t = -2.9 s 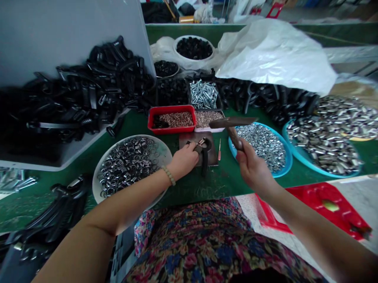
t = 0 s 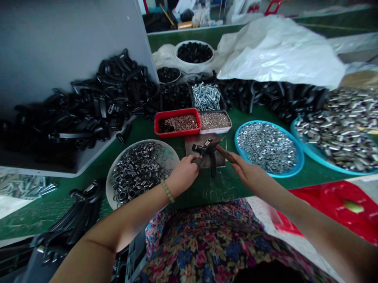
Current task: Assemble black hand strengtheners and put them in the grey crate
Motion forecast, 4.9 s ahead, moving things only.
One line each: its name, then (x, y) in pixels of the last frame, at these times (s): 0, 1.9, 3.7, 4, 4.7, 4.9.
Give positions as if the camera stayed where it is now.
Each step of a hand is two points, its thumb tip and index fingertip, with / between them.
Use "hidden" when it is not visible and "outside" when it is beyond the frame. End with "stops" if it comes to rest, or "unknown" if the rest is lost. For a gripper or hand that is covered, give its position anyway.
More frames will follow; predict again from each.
wooden-handled hammer: (223, 152) (278, 156) stops
black hand strengthener: (207, 153) (201, 159) hidden (81, 188) stops
silver bolt: hidden hidden hidden hidden (209, 125) (211, 146)
small black knob: hidden hidden hidden hidden (203, 123) (205, 140)
left hand: (197, 167)/(198, 162) (197, 176)/(198, 168) unknown
right hand: (234, 167)/(228, 154) (202, 171)/(200, 163) (214, 106)/(212, 108) (212, 97)/(213, 98) (209, 129)/(208, 126) (208, 147)/(206, 145)

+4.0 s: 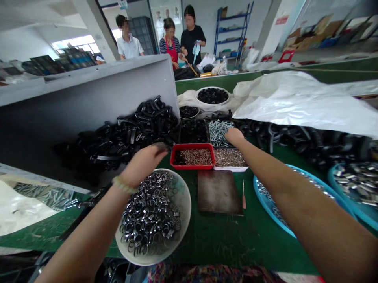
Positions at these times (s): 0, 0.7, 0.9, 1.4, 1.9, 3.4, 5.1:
silver bolt: hidden (222, 167) (225, 189) (215, 200) (213, 213) (243, 219) (231, 201)
small black knob: hidden (216, 163) (218, 182) (213, 209) hidden (254, 233) (240, 212)
left hand: (165, 154)/(164, 153) (215, 162)/(218, 159) (220, 188)/(219, 177) (215, 212)/(216, 202) (193, 197)/(190, 197) (244, 219)/(242, 212) unknown
right hand: (226, 134)/(228, 135) (222, 171)/(221, 167) (222, 190)/(219, 186) (222, 211)/(223, 201) (225, 235)/(215, 229) (257, 237)/(244, 227) (242, 214)/(238, 208)

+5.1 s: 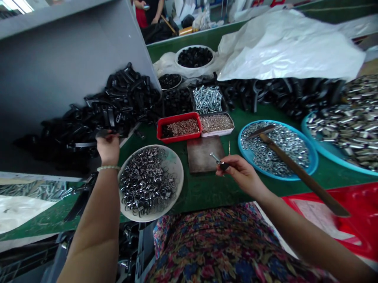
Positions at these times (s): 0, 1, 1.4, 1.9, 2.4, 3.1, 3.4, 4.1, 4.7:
black hand strengthener main handle: (138, 132) (138, 132) (138, 132) (138, 132) (159, 145) (194, 167) (205, 171) (214, 172) (196, 154)
silver bolt: (216, 159) (215, 165) (217, 171) (211, 170) (217, 163) (220, 170) (217, 172) hidden hidden
small black knob: (224, 166) (227, 171) (222, 175) (218, 176) (222, 170) (225, 176) (222, 175) (225, 180) hidden
small metal ring: (211, 154) (210, 162) (208, 164) (206, 166) (213, 160) (217, 165) (215, 169) hidden hidden
right hand: (225, 167)/(223, 163) (228, 173)/(224, 167) (225, 174)/(222, 171) (219, 174)/(217, 172) (226, 171)/(223, 166) (229, 180)/(220, 174) (224, 178)/(217, 172) (228, 181)/(224, 170) (197, 134)/(197, 134)

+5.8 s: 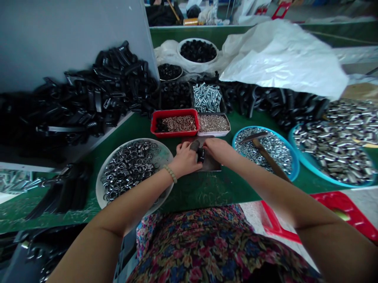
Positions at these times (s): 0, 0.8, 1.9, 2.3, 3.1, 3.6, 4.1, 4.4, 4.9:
wooden-handled hammer: (269, 160) (223, 147) (279, 156) stops
black hand strengthener main handle: (200, 155) (199, 154) (203, 149) (200, 153) (198, 155) (207, 152) (197, 142) (203, 164) (203, 174)
curved black plastic handle: hidden hidden hidden hidden hidden hidden (258, 99) (227, 166) (233, 186)
silver coil spring: hidden hidden (305, 138) (237, 150) (212, 152) (208, 144) (196, 134) (204, 147) (210, 154)
left hand: (200, 162)/(199, 145) (200, 161)/(198, 145) (212, 149)/(198, 137) (212, 154)/(198, 142) (210, 158)/(198, 135) (215, 151)/(213, 146) (200, 138)/(198, 141) (210, 148)/(204, 153) (214, 159)/(204, 163)
right hand: (203, 146)/(203, 147) (228, 153)/(221, 144) (303, 138)/(307, 133) (236, 153)/(239, 149) (213, 153)/(210, 150) (217, 139)/(211, 137) (253, 102)/(258, 93) (230, 138)/(226, 148) (216, 148)/(220, 162)

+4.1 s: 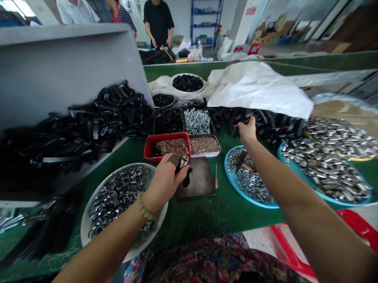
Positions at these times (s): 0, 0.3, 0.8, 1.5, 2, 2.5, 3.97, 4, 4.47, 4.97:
wooden-handled hammer: (248, 167) (248, 167) (248, 167) (248, 167) (248, 167) (248, 167) (248, 167) (248, 167) (248, 167) (242, 173)
black hand strengthener main handle: (185, 169) (193, 191) (194, 203) (179, 187) (182, 185) (182, 185) (189, 188) (190, 188) (192, 187) (188, 185)
curved black plastic handle: (241, 123) (216, 193) (221, 217) (198, 183) (185, 171) (185, 171) (190, 173) stops
silver coil spring: (184, 161) (193, 173) (199, 181) (192, 181) (196, 180) (196, 180) (197, 184) stops
left hand: (187, 166)/(186, 168) (197, 175)/(193, 180) (202, 186)/(195, 190) (188, 186)/(187, 177) (174, 150)/(174, 150) (173, 143)/(174, 141) (188, 175)/(189, 171) (188, 176)/(189, 172) (190, 179)/(193, 177) (185, 191)/(191, 178)
right hand: (237, 126)/(240, 119) (215, 164)/(214, 174) (202, 176)/(207, 190) (189, 151)/(186, 158) (181, 145)/(180, 143) (188, 153)/(185, 153) (193, 204)/(190, 166) (193, 204)/(190, 166) (195, 206)/(192, 165) (244, 177)/(242, 166)

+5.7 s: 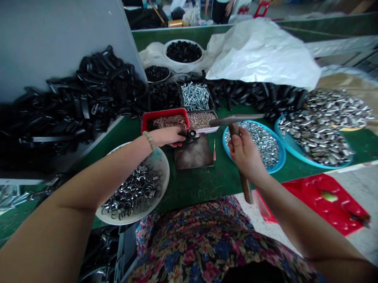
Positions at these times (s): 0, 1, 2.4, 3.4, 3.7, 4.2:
wooden-handled hammer: hidden (233, 146) (259, 145) stops
black hand strengthener main handle: (185, 135) (195, 155) (189, 156) (192, 151) stops
curved black plastic handle: (181, 134) (201, 148) (200, 160) (200, 163) stops
silver coil spring: (193, 134) (207, 156) (198, 145) stops
left hand: (185, 139)/(188, 141) (194, 163)/(196, 149) (201, 114)/(200, 115) (195, 150)/(194, 152) (195, 155)/(194, 156) (194, 156)/(192, 157)

